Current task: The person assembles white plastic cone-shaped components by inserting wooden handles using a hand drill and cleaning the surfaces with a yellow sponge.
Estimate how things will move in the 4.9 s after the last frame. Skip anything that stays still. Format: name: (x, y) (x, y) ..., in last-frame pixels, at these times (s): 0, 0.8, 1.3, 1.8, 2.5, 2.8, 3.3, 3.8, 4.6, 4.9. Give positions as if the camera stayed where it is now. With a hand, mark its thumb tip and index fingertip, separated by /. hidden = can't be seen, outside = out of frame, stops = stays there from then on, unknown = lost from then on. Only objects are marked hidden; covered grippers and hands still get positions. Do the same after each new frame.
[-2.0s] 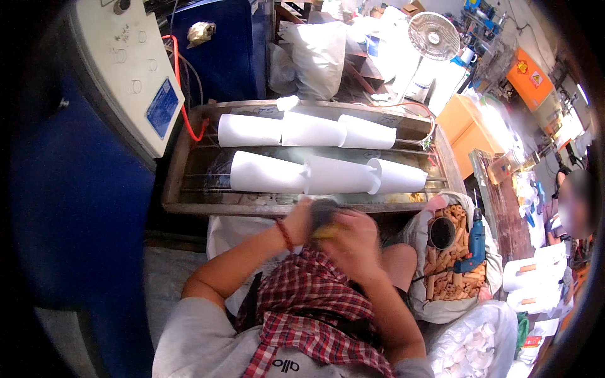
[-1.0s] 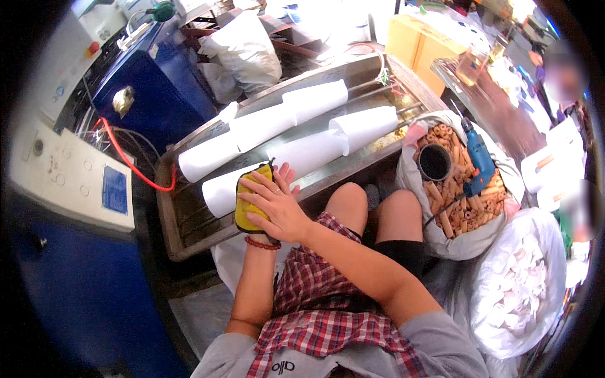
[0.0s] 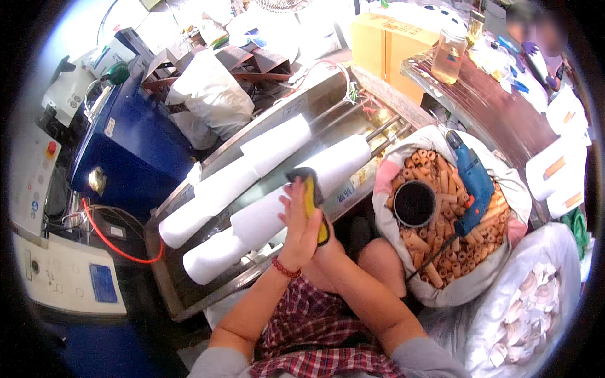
yellow and gray sponge cloth: (310, 203) (323, 204) (336, 203) (212, 173) (231, 187) (204, 244) (322, 257) (261, 236) (411, 242) (482, 229)
white plastic cone-shaped pitcher: (276, 144) (261, 149) (239, 146) (206, 200) (206, 246) (223, 249) (195, 235) (194, 243) (258, 262) (303, 306)
left hand: (314, 213)/(299, 186) (302, 156)/(296, 142) (249, 129)/(229, 123) (221, 218)/(201, 210) (213, 270)/(195, 255) (234, 278)/(203, 261) (162, 278)/(174, 262) (170, 282)/(188, 263) (193, 282)/(213, 268) (248, 300)/(253, 291)
right hand: (313, 202)/(296, 188) (352, 181)/(337, 172) (360, 185)/(343, 181) (205, 154)/(210, 149) (222, 194)/(225, 180) (195, 253)/(192, 238) (323, 271)/(322, 267) (253, 253)/(247, 239) (409, 264)/(434, 235) (477, 235)/(491, 212)

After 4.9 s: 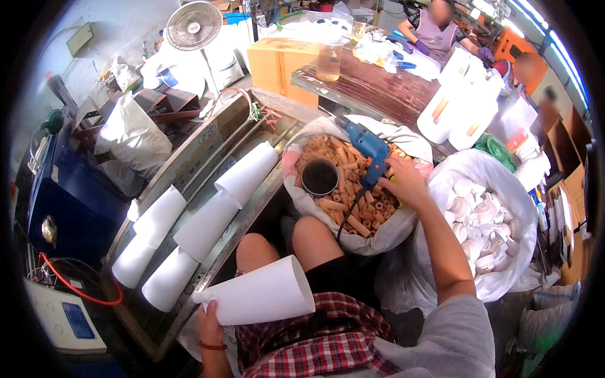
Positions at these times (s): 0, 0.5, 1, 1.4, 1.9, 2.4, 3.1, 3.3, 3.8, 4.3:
yellow and gray sponge cloth: (393, 181) (408, 187) stops
white plastic cone-shaped pitcher: (260, 293) (265, 288) (276, 288) (278, 290) (280, 290) (291, 291) (275, 284) stops
wooden handle: hidden hidden (282, 211) (253, 268) (259, 269) (262, 272) (256, 260) stops
blue electric hand drill: (368, 145) (368, 145) (368, 145) (368, 145) (368, 145) (368, 145) (368, 145) (366, 142) (366, 142) (377, 180)
left hand: (211, 300)/(212, 293) (223, 293)/(204, 277) (229, 285)/(218, 281) (232, 286)/(220, 282) (243, 293)/(225, 285) (255, 295)/(233, 280) (255, 231)/(252, 218) (294, 192)/(297, 184) (314, 183)/(312, 182) (272, 179)/(269, 178)
right hand: (383, 181)/(389, 160) (324, 148)/(329, 142) (267, 227)/(264, 215) (243, 285)/(232, 271) (248, 285)/(233, 275) (246, 287)/(249, 280) (385, 157)/(377, 164) (383, 148)/(371, 155) (373, 147)/(365, 152) (399, 200)/(391, 202)

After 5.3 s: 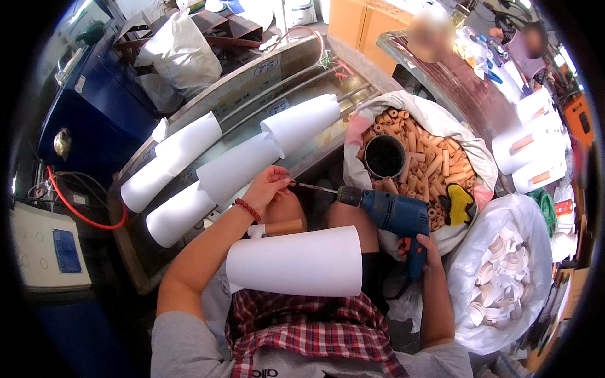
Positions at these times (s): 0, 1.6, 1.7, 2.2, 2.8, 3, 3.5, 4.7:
white plastic cone-shaped pitcher: (295, 263) (273, 263) (271, 265) (279, 267) (288, 273) (287, 276) (292, 288) (286, 288)
wooden handle: (284, 228) (251, 220) (252, 222) (262, 220) (273, 230) (272, 234) (265, 250) (233, 252)
blue electric hand drill: (395, 214) (396, 220) (396, 220) (393, 224) (392, 230) (393, 232) (401, 238) (440, 140)
small black screw: (294, 182) (286, 205) (285, 206) (282, 220) hidden hidden hidden hidden
left hand: (288, 179)/(287, 174) (250, 231)/(246, 224) (251, 229)/(249, 222) (263, 226)/(262, 219) (276, 240)/(269, 226) (274, 246)/(267, 230) (271, 264)/(267, 236) (250, 251)/(239, 253)
right hand: (419, 235)/(408, 228) (424, 237)/(409, 235) (423, 237)/(409, 234) (422, 242)/(407, 232) (419, 252)/(405, 237) (420, 256)/(408, 237) (437, 265)/(420, 236) (494, 260)/(499, 253)

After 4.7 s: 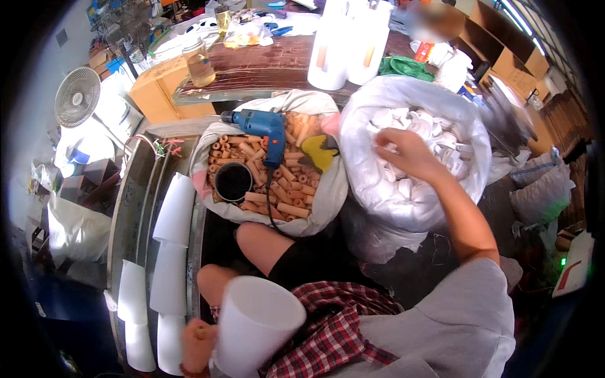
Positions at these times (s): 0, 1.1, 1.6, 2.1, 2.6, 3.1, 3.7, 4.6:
white plastic cone-shaped pitcher: (255, 326) (167, 277) (168, 283) (166, 280) (164, 280) (153, 250) (352, 60) hidden
wooden handle: (199, 333) (209, 303) (210, 307) (204, 309) (205, 309) (197, 282) (370, 79) hidden
white plastic lid: hidden (185, 273) (190, 264) (196, 245) (198, 241) (196, 207) (375, 18) hidden
left hand: (209, 323)/(207, 331) (194, 295)/(197, 286) (191, 300)/(194, 291) (187, 306)/(189, 299) (187, 308)/(188, 306) (180, 283)/(180, 276) (176, 340)/(178, 338) outside
right hand: (382, 155)/(383, 144) (202, 288)/(166, 254) (221, 276)/(172, 260) (220, 306)/(177, 255) (215, 265)/(193, 231) (208, 283)/(210, 277) (370, 55)/(371, 62) (291, 96)/(288, 92)

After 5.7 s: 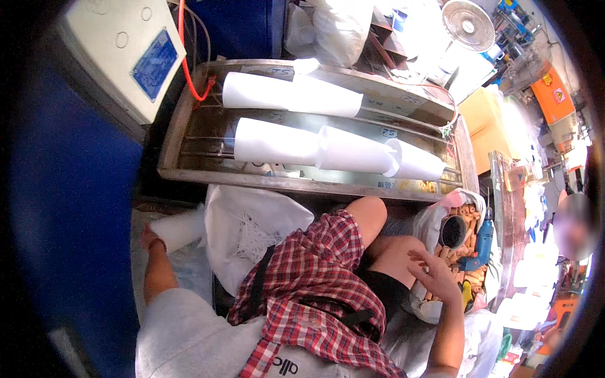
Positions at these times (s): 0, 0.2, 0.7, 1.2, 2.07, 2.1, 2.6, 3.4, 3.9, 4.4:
yellow and gray sponge cloth: (467, 294) (467, 294) (467, 294) (467, 294) (461, 295) (461, 295) (461, 298) (465, 242) (317, 93) (331, 101)
white plastic cone-shaped pitcher: (327, 97) (327, 97) (327, 97) (327, 97) (327, 97) (327, 97) (327, 97) (328, 71) (365, 106) (346, 134)
white plastic cone-shaped pitcher: (178, 230) (157, 224) (245, 231) (254, 242) (403, 110) (403, 109) (402, 115) stops
left hand: (161, 225)/(152, 229) (145, 229)/(146, 235) (197, 192)/(210, 199) (229, 215)/(251, 218) (385, 95)/(385, 105) (384, 95)/(384, 105) (355, 116)/(352, 113) (337, 75)/(322, 59) (328, 113)/(317, 96) (322, 159)/(310, 134)
right hand: (412, 268)/(413, 253) (370, 262)/(369, 243) (268, 275)/(262, 248) (265, 271)/(257, 246) (451, 298)/(464, 296) (451, 298)/(464, 296) (457, 302)/(462, 301) (485, 254)/(484, 238) (333, 114)/(348, 82) (354, 101)/(346, 88)

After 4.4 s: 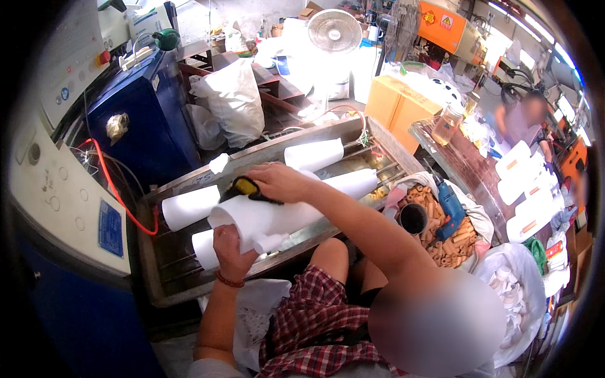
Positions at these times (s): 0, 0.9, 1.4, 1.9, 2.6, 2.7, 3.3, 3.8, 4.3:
yellow and gray sponge cloth: (246, 189) (293, 176) (321, 230) (308, 242) (460, 255) stops
white plastic cone-shaped pitcher: (267, 213) (271, 204) (259, 218) (252, 239) (326, 292) (326, 293) (343, 291) (345, 295) (353, 297)
wooden handle: hidden hidden hidden hidden hidden hidden (396, 211) (339, 265) (340, 271)
left hand: (262, 240)/(241, 227) (237, 232)/(253, 220) (227, 250)/(240, 237) (214, 262)/(229, 251) (289, 273)/(281, 262) (289, 277)/(276, 260) (313, 278)/(301, 249) (320, 283)/(302, 256) (330, 296)/(311, 262)
right hand: (259, 182)/(249, 174) (293, 208)/(309, 180) (316, 250)/(319, 236) (317, 251)/(320, 242) (423, 216)/(431, 211) (415, 207)/(422, 204) (412, 214)/(411, 207) (357, 272)/(355, 260) (343, 280)/(343, 264)

